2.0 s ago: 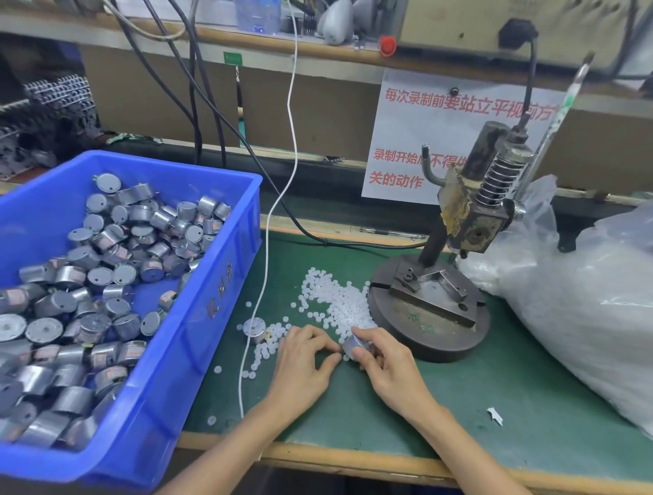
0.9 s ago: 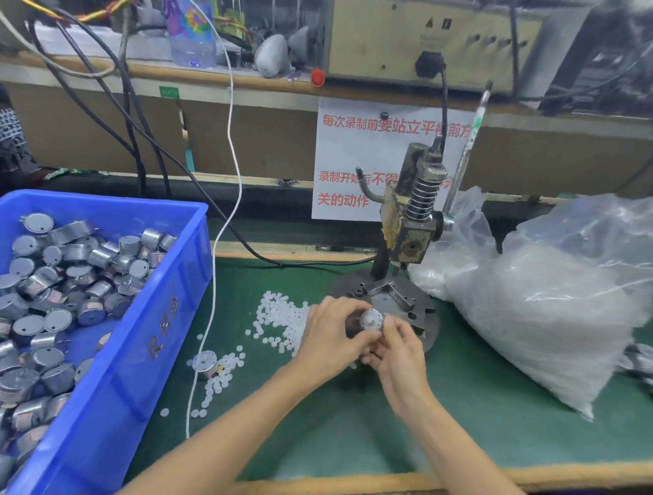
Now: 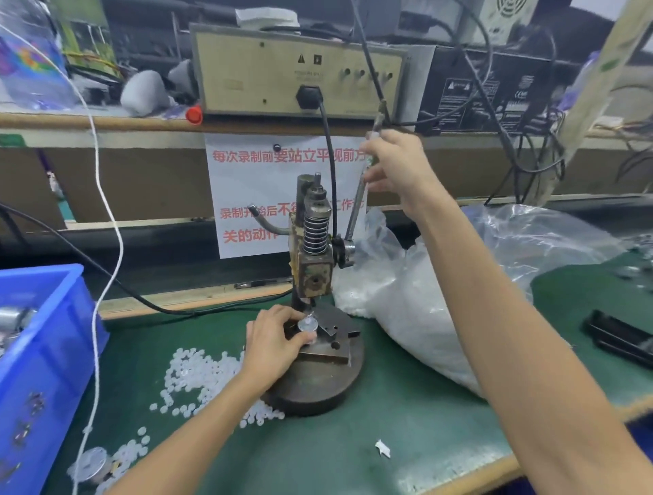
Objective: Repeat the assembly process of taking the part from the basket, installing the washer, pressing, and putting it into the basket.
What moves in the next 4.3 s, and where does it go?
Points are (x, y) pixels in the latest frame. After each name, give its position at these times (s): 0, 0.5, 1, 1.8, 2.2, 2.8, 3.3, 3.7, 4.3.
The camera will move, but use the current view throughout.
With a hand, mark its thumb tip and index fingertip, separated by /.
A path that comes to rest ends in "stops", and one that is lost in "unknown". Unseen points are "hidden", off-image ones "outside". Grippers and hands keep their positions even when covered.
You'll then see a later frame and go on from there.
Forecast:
small silver cylindrical motor: (307, 326) (307, 326) (312, 337) outside hidden hidden hidden hidden hidden
metal press lever with green tape: (364, 176) (402, 240) (363, 185) stops
left hand: (313, 325)/(305, 312) (314, 323)/(303, 309) (318, 339)/(308, 325) outside outside (331, 388)/(328, 381) outside outside outside
right hand: (363, 144)/(364, 140) (409, 225)/(399, 230) (356, 229)/(351, 213) outside outside (368, 367)/(362, 372) outside outside outside

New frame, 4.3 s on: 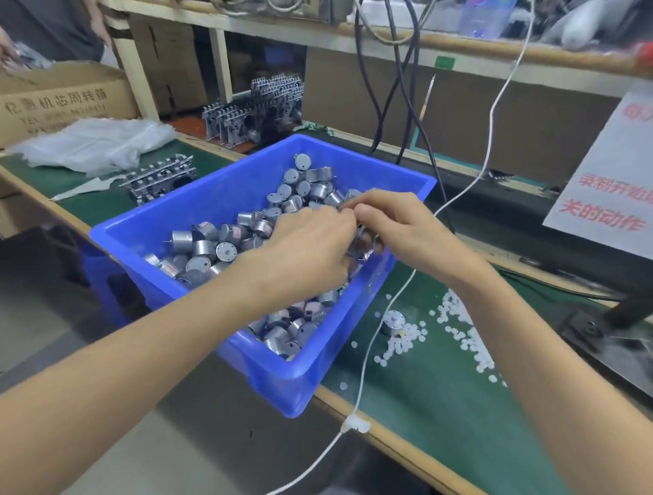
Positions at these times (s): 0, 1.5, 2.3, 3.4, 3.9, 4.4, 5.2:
small silver cylindrical motor: (360, 241) (513, 392) (506, 390) (617, 395) (640, 353) (636, 349) (634, 350)
small white plastic washer: hidden (496, 402) (493, 402) (625, 395) (647, 351) (644, 346) (643, 347)
left hand: (359, 248)/(354, 230) (476, 381)/(481, 382) (494, 398)/(495, 396) (621, 407)/(631, 375) (633, 354)/(626, 332) (637, 351)/(638, 328) (630, 354)/(628, 329)
right hand: (355, 208)/(342, 224) (503, 395)/(513, 386) (503, 393)/(507, 382) (638, 365)/(615, 374) outside/(650, 352) outside outside

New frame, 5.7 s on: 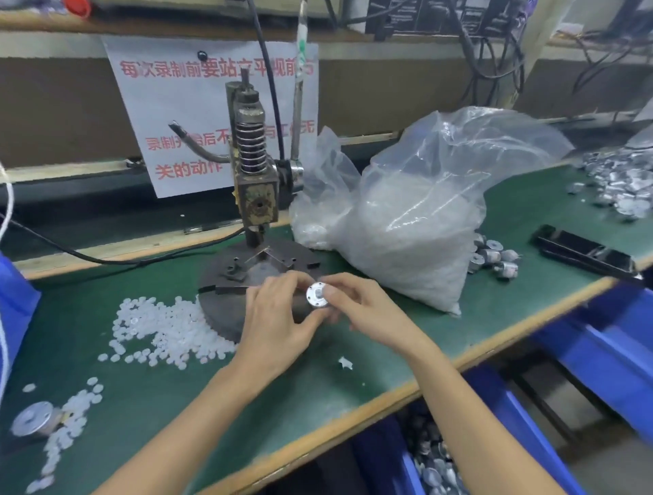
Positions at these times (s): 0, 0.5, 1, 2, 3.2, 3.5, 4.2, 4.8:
small silver cylindrical motor: (317, 295) (491, 464) hidden hidden hidden hidden hidden hidden
small silver cylindrical motor: hidden hidden hidden hidden hidden outside (194, 331) (208, 364)
left hand: (329, 308)/(317, 289) (500, 456)/(499, 431) (488, 418)/(485, 421) outside outside outside (160, 374)/(164, 354) (197, 374)/(196, 372)
right hand: (323, 288)/(314, 288) (488, 449)/(492, 464) (523, 450)/(509, 449) outside outside outside (186, 338)/(176, 331) (208, 370)/(195, 351)

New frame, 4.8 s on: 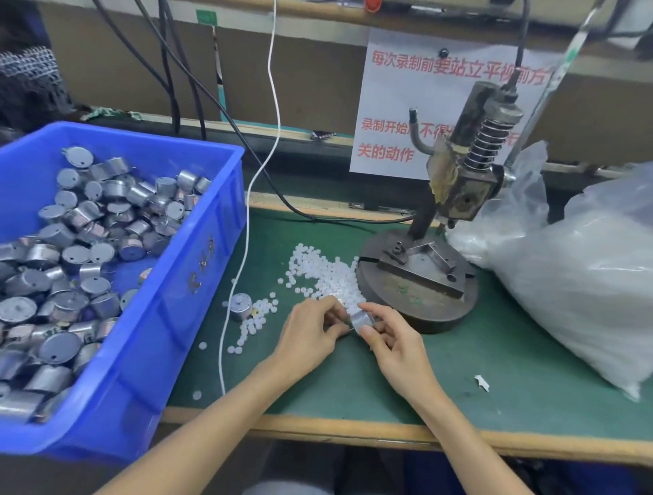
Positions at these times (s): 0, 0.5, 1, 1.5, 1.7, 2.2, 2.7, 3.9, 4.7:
small silver cylindrical motor: (360, 320) (351, 316) (346, 317) (342, 317) (365, 304) (426, 253) (427, 252) (448, 272) outside
small white plastic washer: hidden (342, 330) hidden hidden hidden (427, 249) (428, 247) (448, 270) hidden
left hand: (346, 325)/(347, 323) (331, 321)/(334, 319) (338, 324)/(335, 311) (332, 333)/(338, 296) (361, 317)/(367, 287) (426, 255)/(416, 240) (432, 254)/(423, 234) (451, 284)/(442, 264) outside
right hand: (360, 325)/(358, 305) (354, 320)/(350, 308) (349, 324)/(343, 310) (347, 327)/(339, 313) (373, 293)/(365, 303) (441, 263)/(434, 252) (557, 83)/(560, 74) (455, 274)/(452, 265) outside

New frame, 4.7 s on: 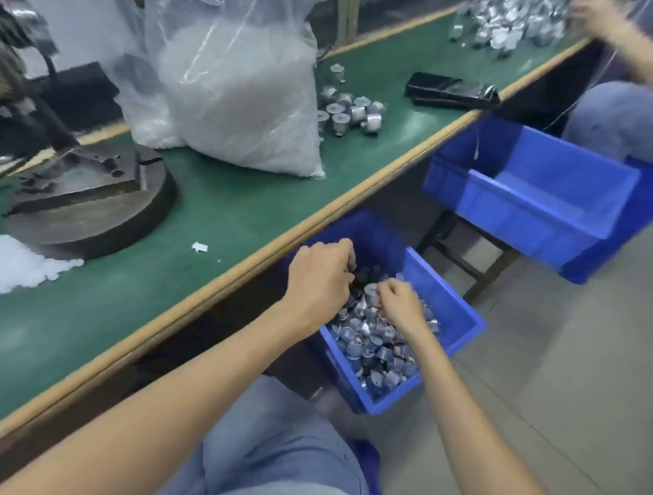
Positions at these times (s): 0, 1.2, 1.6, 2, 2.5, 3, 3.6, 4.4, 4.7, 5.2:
left hand: (353, 265)/(351, 255) outside outside outside outside outside outside outside outside outside
right hand: (381, 285)/(380, 301) (34, 178)/(5, 169) outside outside outside outside outside outside outside outside

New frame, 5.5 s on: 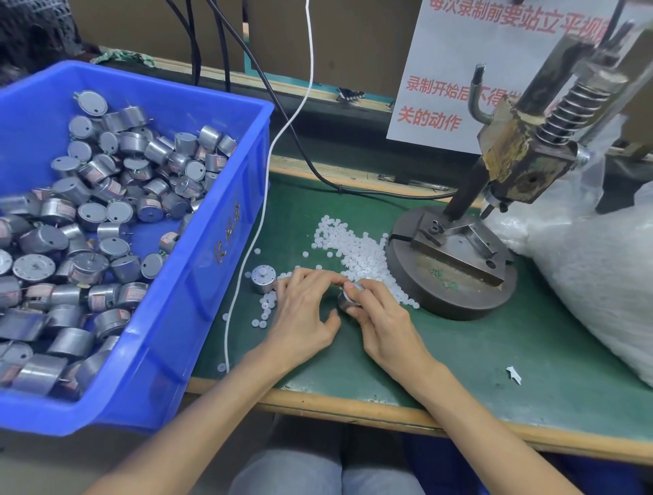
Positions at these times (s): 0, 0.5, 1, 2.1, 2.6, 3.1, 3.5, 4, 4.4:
small silver cylindrical motor: (348, 299) (393, 288) (463, 236) (464, 235) (464, 240) (630, 407) outside outside hidden
metal press lever with green tape: (627, 94) (627, 94) (627, 94) outside outside stops
small white plastic washer: (375, 295) (395, 288) (468, 230) (469, 231) (469, 236) (638, 408) hidden hidden hidden
left hand: (334, 309)/(346, 285) (393, 302)/(402, 263) (473, 240)/(463, 219) (481, 239)/(463, 218) (480, 250)/(462, 228) (645, 430)/(639, 401) outside outside (635, 404)/(618, 392)
right hand: (354, 309)/(344, 286) (405, 262)/(389, 277) (482, 237)/(478, 241) outside (583, 199)/(591, 187) (647, 401)/(623, 397) outside outside outside/(642, 382)

